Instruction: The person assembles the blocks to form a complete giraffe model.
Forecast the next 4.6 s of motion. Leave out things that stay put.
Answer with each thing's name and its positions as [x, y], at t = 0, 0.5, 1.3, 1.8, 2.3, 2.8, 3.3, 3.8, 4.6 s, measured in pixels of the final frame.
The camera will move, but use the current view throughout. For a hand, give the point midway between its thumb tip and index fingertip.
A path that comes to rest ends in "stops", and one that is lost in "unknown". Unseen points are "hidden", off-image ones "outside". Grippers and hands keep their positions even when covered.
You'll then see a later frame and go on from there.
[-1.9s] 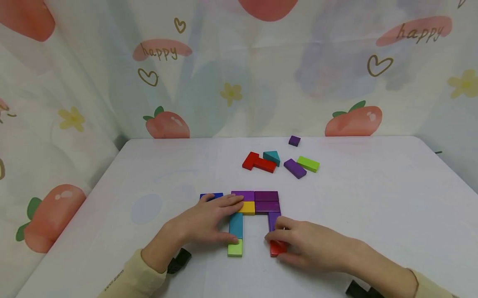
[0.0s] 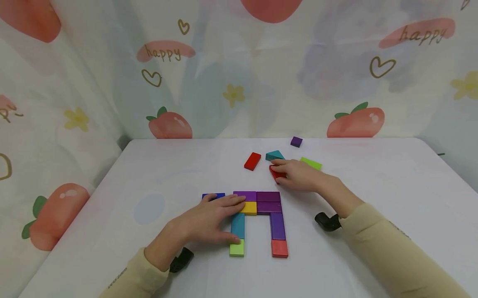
red rectangular block: [276, 173] [287, 185] [288, 195] stops
purple rectangular block: [296, 167] [296, 167] [296, 167] [296, 167] [296, 169] [291, 169] [290, 173] stops
right hand: [281, 174] [294, 187] [294, 198] [296, 192] [303, 175] [298, 166] [295, 171] [295, 173] [304, 164]

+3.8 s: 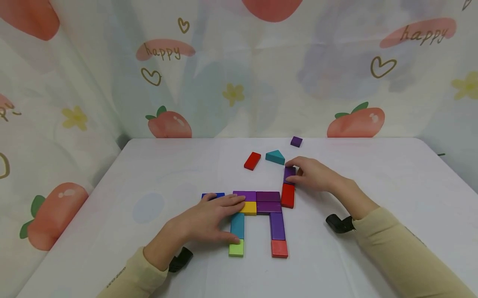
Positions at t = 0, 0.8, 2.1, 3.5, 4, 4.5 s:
lime green rectangular block: hidden [304, 162] [297, 161] [289, 159] stops
right hand: [295, 173] [304, 164] [305, 161] [294, 162] stops

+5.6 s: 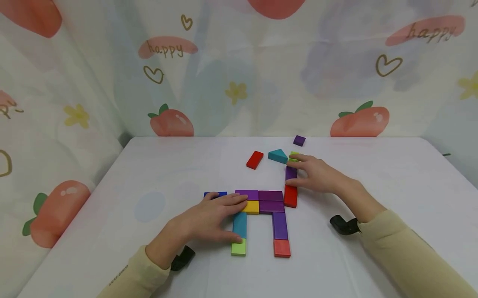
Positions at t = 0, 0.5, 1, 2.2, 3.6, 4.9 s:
red rectangular block: [255, 160] [255, 160] [255, 160] [255, 160] [254, 160] [266, 146]
right hand: [295, 174] [297, 179] [296, 181] [297, 181] [261, 161] [273, 147]

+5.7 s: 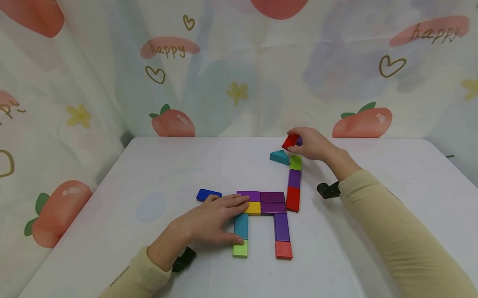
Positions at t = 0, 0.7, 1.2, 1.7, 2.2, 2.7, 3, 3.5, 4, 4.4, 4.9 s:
red rectangular block: [290, 142] [291, 146] [296, 146] stops
right hand: [296, 142] [296, 146] [302, 145] [307, 151] [306, 153] [304, 153] [304, 154] [303, 154] [303, 155] [304, 155] [319, 145]

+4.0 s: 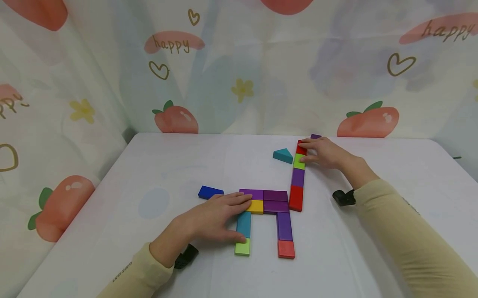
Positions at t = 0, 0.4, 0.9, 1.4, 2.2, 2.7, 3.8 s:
small purple square block: [316, 137] [316, 137] [315, 139] [307, 137] [302, 138] hidden hidden
right hand: [308, 154] [308, 154] [323, 145] [319, 144] [311, 142] [293, 148] [291, 148]

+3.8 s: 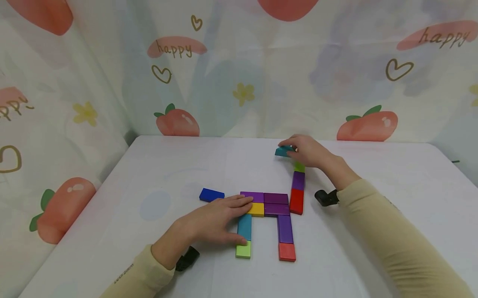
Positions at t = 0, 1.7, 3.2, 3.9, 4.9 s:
teal triangular block: [284, 151] [318, 146] stops
right hand: [292, 150] [326, 145] [322, 140] [300, 167] [285, 210]

